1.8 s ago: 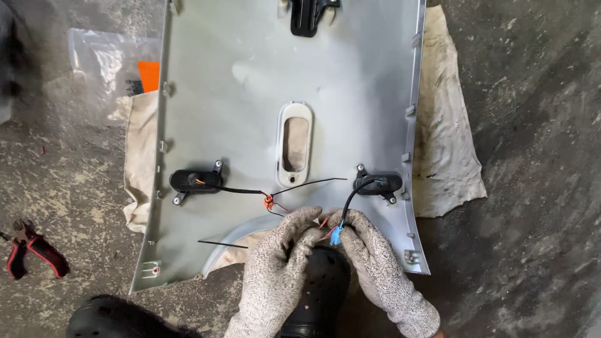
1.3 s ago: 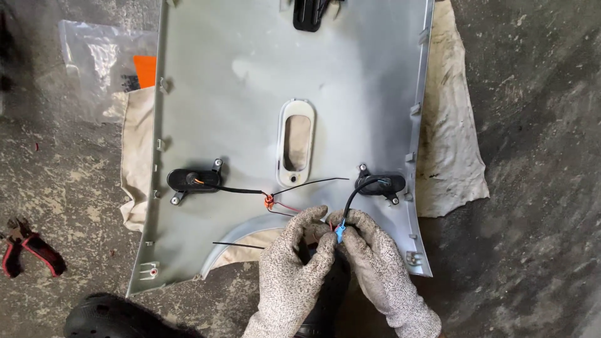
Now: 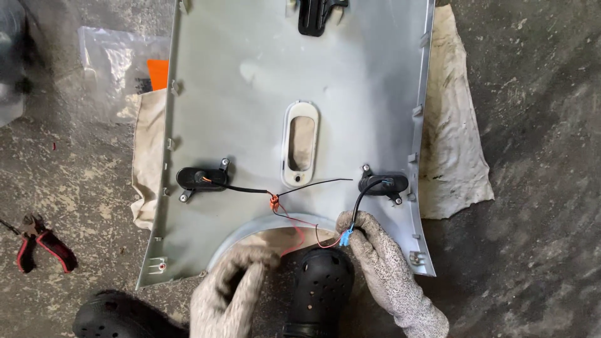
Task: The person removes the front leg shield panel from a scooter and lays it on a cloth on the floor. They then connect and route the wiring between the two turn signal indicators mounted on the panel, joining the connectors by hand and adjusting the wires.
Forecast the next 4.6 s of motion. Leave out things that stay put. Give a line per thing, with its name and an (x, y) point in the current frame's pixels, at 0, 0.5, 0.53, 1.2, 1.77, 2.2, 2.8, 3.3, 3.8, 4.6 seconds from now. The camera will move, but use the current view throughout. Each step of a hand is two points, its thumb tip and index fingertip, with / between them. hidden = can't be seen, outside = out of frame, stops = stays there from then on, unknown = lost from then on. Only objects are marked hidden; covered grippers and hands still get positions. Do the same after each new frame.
black cable with blue connectors: (346, 237) (347, 243) (348, 244) (359, 249) (354, 246) (353, 246) (353, 246) (352, 242) (350, 242) (353, 219)
black zip tie: hidden hidden hidden (259, 212) (250, 215) (247, 217) (243, 218) (245, 211) (245, 205) (248, 195)
left hand: (256, 265)/(266, 259) (254, 296)/(265, 263) (268, 294)/(276, 263) (347, 255)/(355, 233) (342, 256)/(346, 232) (339, 256)/(348, 230) (335, 260)/(349, 224) (337, 254)/(351, 217) (336, 252)/(341, 231) (332, 241)/(330, 226)
right hand: (351, 234)/(342, 228) (350, 241)/(340, 237) (351, 241)/(340, 239) (361, 249)/(353, 238) (358, 245)/(351, 236) (358, 246)/(352, 231) (356, 244)/(349, 236) (353, 242)/(345, 236) (352, 245)/(345, 234) (350, 248)/(348, 229)

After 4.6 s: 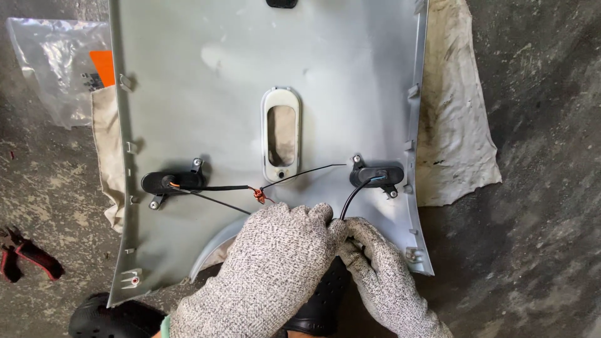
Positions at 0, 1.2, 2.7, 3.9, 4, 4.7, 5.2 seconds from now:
black cable with blue connectors: (342, 220) (339, 247) (342, 239) (339, 244) (339, 245) (344, 236) (338, 237)
black zip tie: (222, 203) (223, 208) (235, 255) (227, 226) (228, 219) (245, 257) (277, 237)
left hand: (317, 249)/(315, 231) (317, 256)/(320, 234) (335, 264)/(333, 238) (327, 272)/(334, 235) (326, 269)/(332, 235) (323, 289)/(340, 250) (324, 306)/(347, 247)
right hand: (341, 250)/(339, 227) (342, 248)/(337, 231) (344, 244)/(336, 233) (343, 244)/(335, 234) (342, 245)/(336, 234) (347, 241)/(337, 230) (350, 239)/(337, 227)

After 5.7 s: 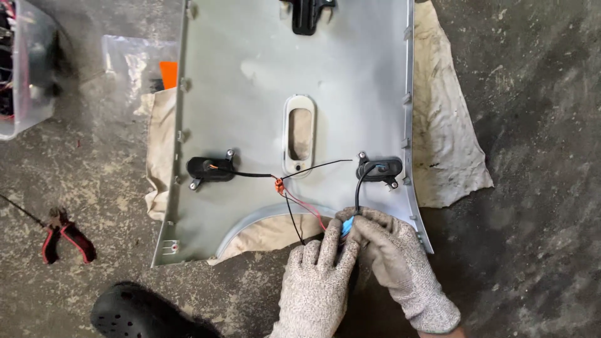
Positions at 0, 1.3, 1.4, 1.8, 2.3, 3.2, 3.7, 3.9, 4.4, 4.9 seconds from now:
black cable with blue connectors: (347, 225) (352, 222) (352, 220) (347, 220) (345, 228) (348, 220) (350, 221) (348, 219) (354, 222) (335, 205)
black zip tie: (294, 222) (290, 210) (285, 219) hidden hidden hidden hidden (258, 270) stops
red and black wires with orange connectors: (279, 186) (279, 193) (279, 193) (279, 193) (280, 193) (280, 198) (278, 203) (279, 199) (280, 191) (271, 195)
left hand: (339, 279)/(352, 238) (292, 238)/(289, 229) (285, 246)/(280, 233) (311, 250)/(309, 240) (343, 252)/(334, 246) (355, 239)/(351, 244) (321, 236)/(329, 226) (301, 223)/(309, 209) (335, 251)/(341, 233) (310, 230)/(312, 220)
right hand: (363, 225)/(350, 222) (364, 217)/(356, 207) (364, 216)/(355, 207) (362, 217)/(350, 206) (356, 219)/(346, 208) (370, 218)/(357, 210) (362, 218)/(354, 210) (362, 217)/(355, 208) (368, 223)/(365, 212) (347, 208)/(351, 196)

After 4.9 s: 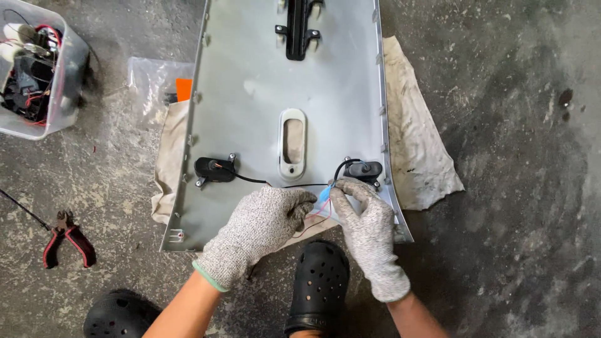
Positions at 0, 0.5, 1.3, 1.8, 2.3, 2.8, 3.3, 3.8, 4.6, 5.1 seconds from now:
black cable with blue connectors: (325, 193) (319, 190) (330, 200) (331, 202) (332, 205) (333, 205) (333, 207) (334, 206) (337, 204) (339, 205)
red and black wires with orange connectors: (269, 185) (268, 189) (266, 197) (270, 211) (272, 197) stops
left hand: (304, 212)/(306, 206) (309, 231)/(306, 225) (293, 229)/(296, 219) (292, 245)/(287, 226) (335, 232)/(317, 226) (334, 226)/(327, 226) (331, 224)/(318, 220) (330, 221)/(324, 212) (334, 219)/(333, 217) (339, 222)/(337, 219)
right hand: (335, 195)/(338, 186) (330, 192)/(333, 182) (338, 201)/(339, 194) (339, 203)/(336, 196) (338, 204)/(338, 195) (340, 206)/(337, 198) (341, 207)/(336, 200) (343, 207)/(336, 199) (347, 204)/(337, 196) (346, 215)/(340, 194)

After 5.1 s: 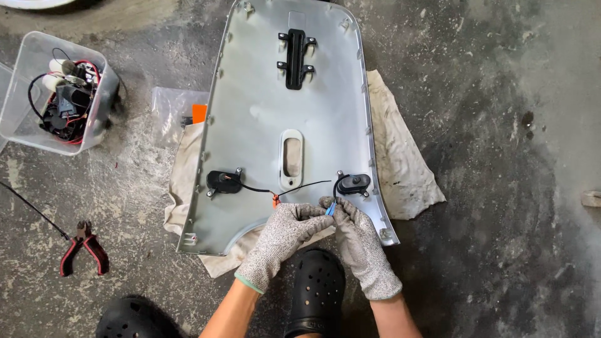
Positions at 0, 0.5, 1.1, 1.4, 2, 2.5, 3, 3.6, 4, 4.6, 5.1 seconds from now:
black cable with blue connectors: (331, 209) (332, 208) (332, 207) (332, 207) (337, 208) (342, 208) (339, 207) (340, 205) (340, 204) (338, 213) (341, 221)
red and black wires with orange connectors: (275, 200) (276, 201) (277, 200) (277, 200) (276, 199) (279, 193) (282, 184) (280, 186) (278, 191) stops
left hand: (330, 222)/(329, 221) (333, 221)/(332, 219) (327, 222)/(327, 216) (328, 233)/(320, 213) (323, 210)/(321, 205) (337, 216)/(335, 205) (336, 210)/(333, 201) (339, 210)/(336, 202) (339, 208)/(340, 210) (331, 203)/(331, 214) (339, 207)/(336, 215)
right hand: (337, 219)/(332, 201) (346, 213)/(332, 205) (330, 215)/(326, 210) (332, 212)/(324, 209) (333, 217)/(336, 205) (339, 223)/(349, 191) (340, 224)/(344, 193) (333, 219)/(350, 191) (338, 220)/(337, 218) (336, 221)/(335, 220) (351, 226)/(343, 220)

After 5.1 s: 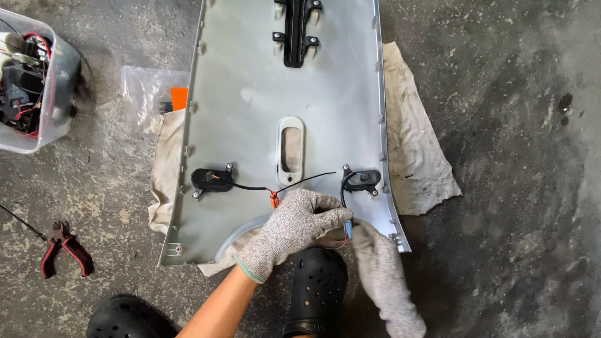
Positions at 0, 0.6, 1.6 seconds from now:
black cable with blue connectors: (348, 228) (338, 208) (332, 203)
red and black wires with orange connectors: (274, 199) (273, 195) (267, 211)
left hand: (348, 219)/(344, 225) (341, 220)/(338, 222) (330, 231)/(323, 226)
right hand: (360, 232)/(350, 223) (337, 231)/(339, 231) (333, 215)/(331, 210)

